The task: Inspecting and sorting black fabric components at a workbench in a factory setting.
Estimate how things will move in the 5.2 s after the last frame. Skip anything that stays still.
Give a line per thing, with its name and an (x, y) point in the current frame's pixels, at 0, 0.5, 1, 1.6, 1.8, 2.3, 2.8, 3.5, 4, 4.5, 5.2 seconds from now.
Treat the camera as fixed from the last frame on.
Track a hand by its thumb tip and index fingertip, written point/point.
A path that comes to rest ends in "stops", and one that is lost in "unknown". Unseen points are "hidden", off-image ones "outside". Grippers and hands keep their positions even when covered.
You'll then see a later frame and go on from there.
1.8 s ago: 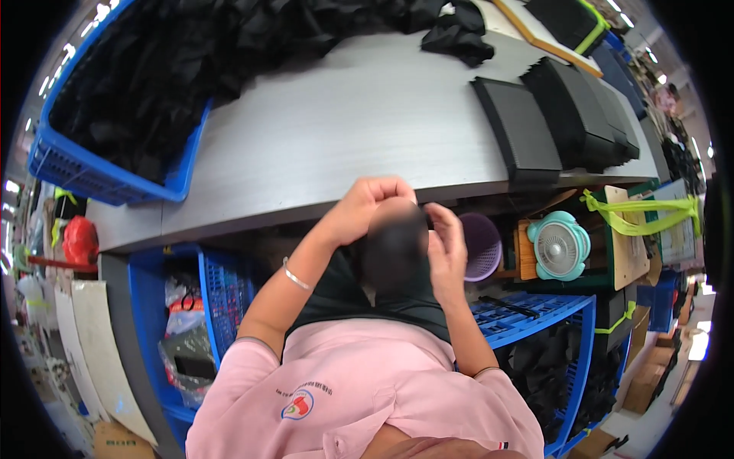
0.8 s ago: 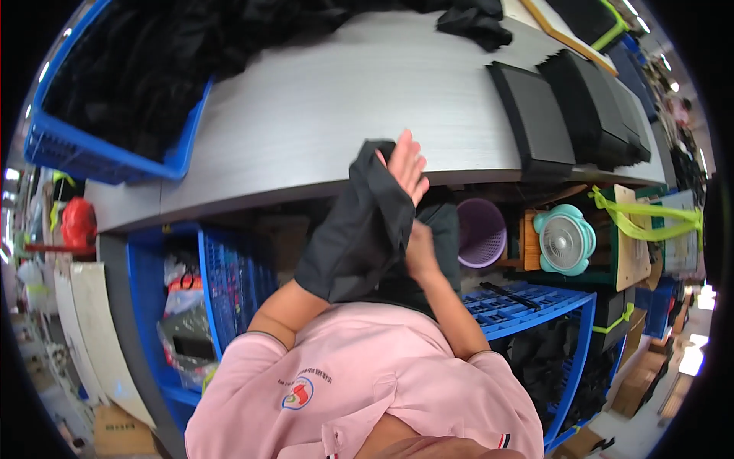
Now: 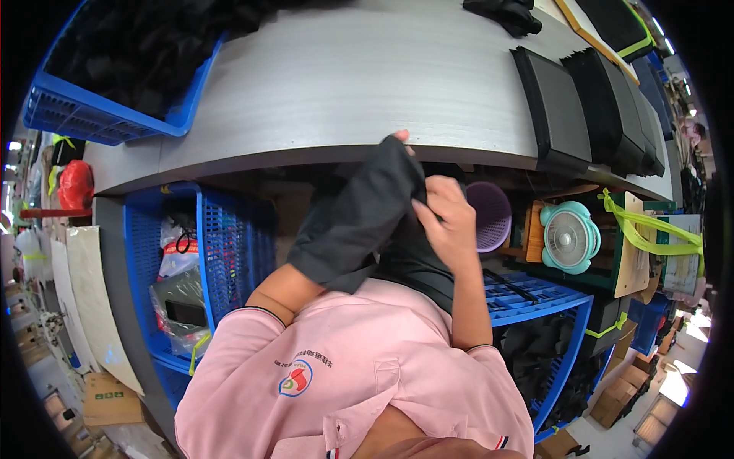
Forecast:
black fabric sleeve with strap: (360, 216) (387, 226) (382, 216) (376, 213) (374, 215) (375, 133) (411, 87) (440, 106) (407, 87) (412, 69) (408, 65)
left hand: (408, 163)/(406, 145) (390, 222)/(406, 220) (376, 201)/(391, 210) (341, 189)/(370, 192) (346, 190)/(378, 192) (311, 139)/(337, 132) (346, 83)/(335, 67) (407, 122)/(422, 102) (384, 119)/(377, 100) (377, 106)/(358, 79) (421, 167)/(422, 150)
right hand: (429, 212)/(429, 204) (480, 169)/(460, 161) (446, 212)/(475, 177) (453, 200)/(455, 185) (444, 207)/(451, 185) (472, 176)/(483, 163) (447, 153)/(440, 143) (479, 145)/(453, 127) (451, 129)/(454, 124) (453, 130)/(467, 113) (549, 129)/(558, 129)

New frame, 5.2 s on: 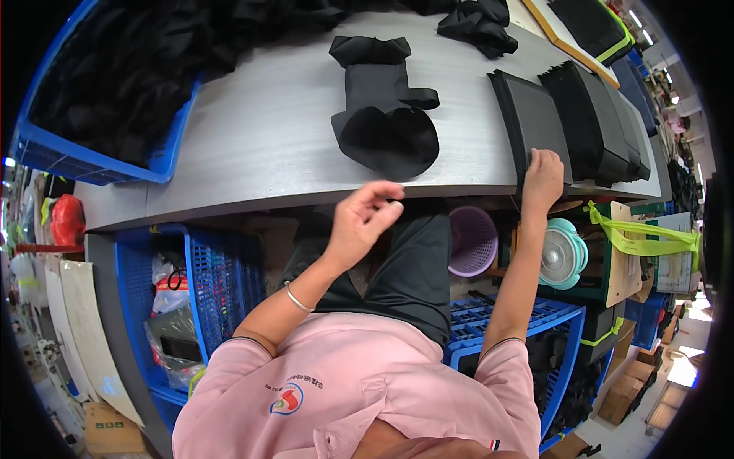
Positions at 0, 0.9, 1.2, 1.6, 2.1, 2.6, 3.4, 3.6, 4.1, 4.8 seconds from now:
black fabric sleeve with strap: (382, 106) (382, 106) (382, 106) (382, 106) (374, 98) (426, 142) (445, 160) (446, 159) (438, 152) (415, 143)
stiff black insert panel: (534, 126) (486, 173) (424, 242) (411, 231) (404, 210) hidden hidden hidden hidden hidden
left hand: (397, 209)/(397, 191) (424, 234)/(441, 225) (416, 243)/(448, 236) (420, 225)/(434, 230) (363, 151)/(365, 124) (426, 237)/(449, 229) (408, 234)/(430, 199) (404, 239)/(424, 196) (393, 232)/(401, 188) (378, 216)/(390, 209)
right hand: (527, 151)/(536, 150) (471, 242)/(482, 224) (424, 298)/(425, 296) (432, 275)/(452, 256) (425, 238)/(431, 210) (417, 197)/(424, 178) (461, 193)/(448, 173) (456, 191)/(444, 172) (445, 184)/(438, 166) (385, 209)/(392, 191)

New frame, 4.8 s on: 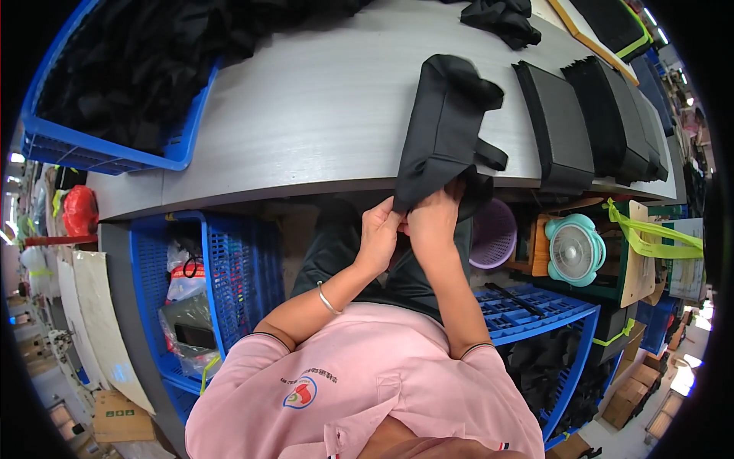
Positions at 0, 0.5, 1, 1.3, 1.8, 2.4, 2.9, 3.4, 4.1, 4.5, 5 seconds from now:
black fabric sleeve with strap: (444, 132) (439, 138) (443, 149) (458, 192) (444, 213) (415, 243) (411, 251) (418, 242) (468, 262) (495, 409) hidden
left hand: (404, 206)/(416, 199) (416, 235)/(420, 223) (382, 228)/(386, 219) (397, 195)/(406, 185) (416, 233)/(424, 223) (405, 224)/(418, 216) (406, 240)/(406, 222) (401, 233)/(402, 219) (442, 248)/(445, 222) (397, 239)/(399, 228) (325, 150)/(331, 146)
right hand: (411, 198)/(418, 180) (397, 196)/(409, 179) (402, 212)/(408, 196) (390, 257)/(390, 232) (485, 209)/(486, 199) (443, 245)/(436, 236) (445, 245)/(441, 242) (470, 231)/(465, 224) (468, 283)/(465, 287) (494, 415)/(494, 411) (502, 375)/(517, 382)

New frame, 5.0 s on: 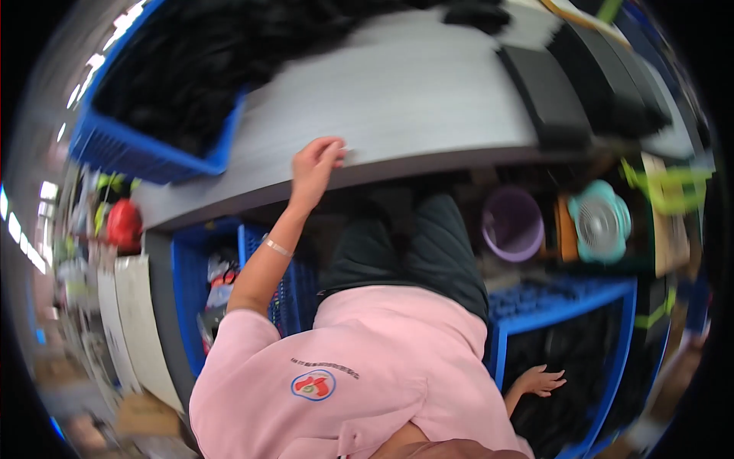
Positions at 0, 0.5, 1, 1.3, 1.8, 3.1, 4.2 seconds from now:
black fabric sleeve with strap: hidden hidden hidden hidden hidden (345, 115) (365, 98)
bunch of black fabric pieces: (201, 52) (201, 52) (195, 68) (203, 87) (233, 64) (249, 65) (254, 90)
left hand: (336, 147)/(341, 145) (268, 88)/(266, 83) (215, 61)/(179, 44) (228, 83)/(209, 76) (277, 25)/(262, 14) (246, 15)/outside (212, 69)/(195, 62)
right hand: (547, 368)/(563, 373) (511, 239)/(520, 209) (609, 315)/(631, 242) (573, 210)/(584, 200) (596, 248)/(626, 207) (386, 99)/(386, 98) (404, 88)/(406, 85)

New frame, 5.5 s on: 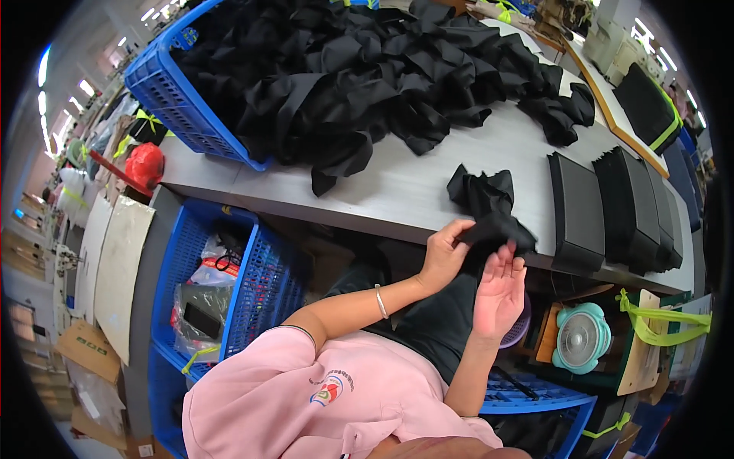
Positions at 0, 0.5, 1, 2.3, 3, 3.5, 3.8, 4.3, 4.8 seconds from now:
black fabric sleeve with strap: (490, 212) (505, 245) (504, 323) (466, 245) (447, 290) (456, 288) (456, 287) (439, 289) (452, 264)
left hand: (470, 238)/(473, 226) (478, 296)/(506, 293) (480, 321)/(495, 294) (445, 199)/(449, 205) (469, 250)/(466, 251) (442, 245)/(458, 249) (453, 295)/(462, 276) (403, 252)/(445, 264) (450, 286)/(453, 286)
right hand: (525, 269)/(519, 254) (495, 253)/(496, 238) (525, 259)/(524, 233) (455, 230)/(459, 211) (464, 268)/(482, 251) (499, 261)/(485, 269) (497, 248)/(488, 268) (404, 285)/(415, 283) (447, 283)/(433, 281)

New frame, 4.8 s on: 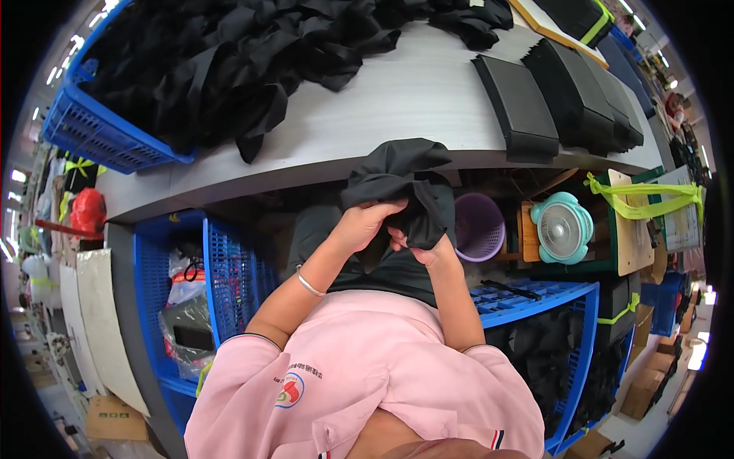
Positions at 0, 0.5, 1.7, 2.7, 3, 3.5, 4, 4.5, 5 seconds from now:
black fabric sleeve with strap: (401, 184) (373, 189) (348, 213) (387, 193) (365, 177) (394, 114) (397, 118) (393, 120) (390, 117)
left hand: (406, 204)/(411, 204) (380, 188)/(379, 165) (386, 146)/(385, 132) (409, 203)/(411, 170) (372, 169)/(367, 147) (373, 160)/(373, 143) (365, 141)/(358, 111) (407, 172)/(415, 166) (414, 178)/(407, 162)
right hand: (404, 205)/(390, 208) (365, 253)/(361, 245) (395, 196)/(397, 194) (449, 179)/(454, 159) (422, 203)/(419, 192) (458, 79)/(450, 72) (420, 174)/(422, 161) (428, 155)/(429, 144) (425, 151)/(423, 146)

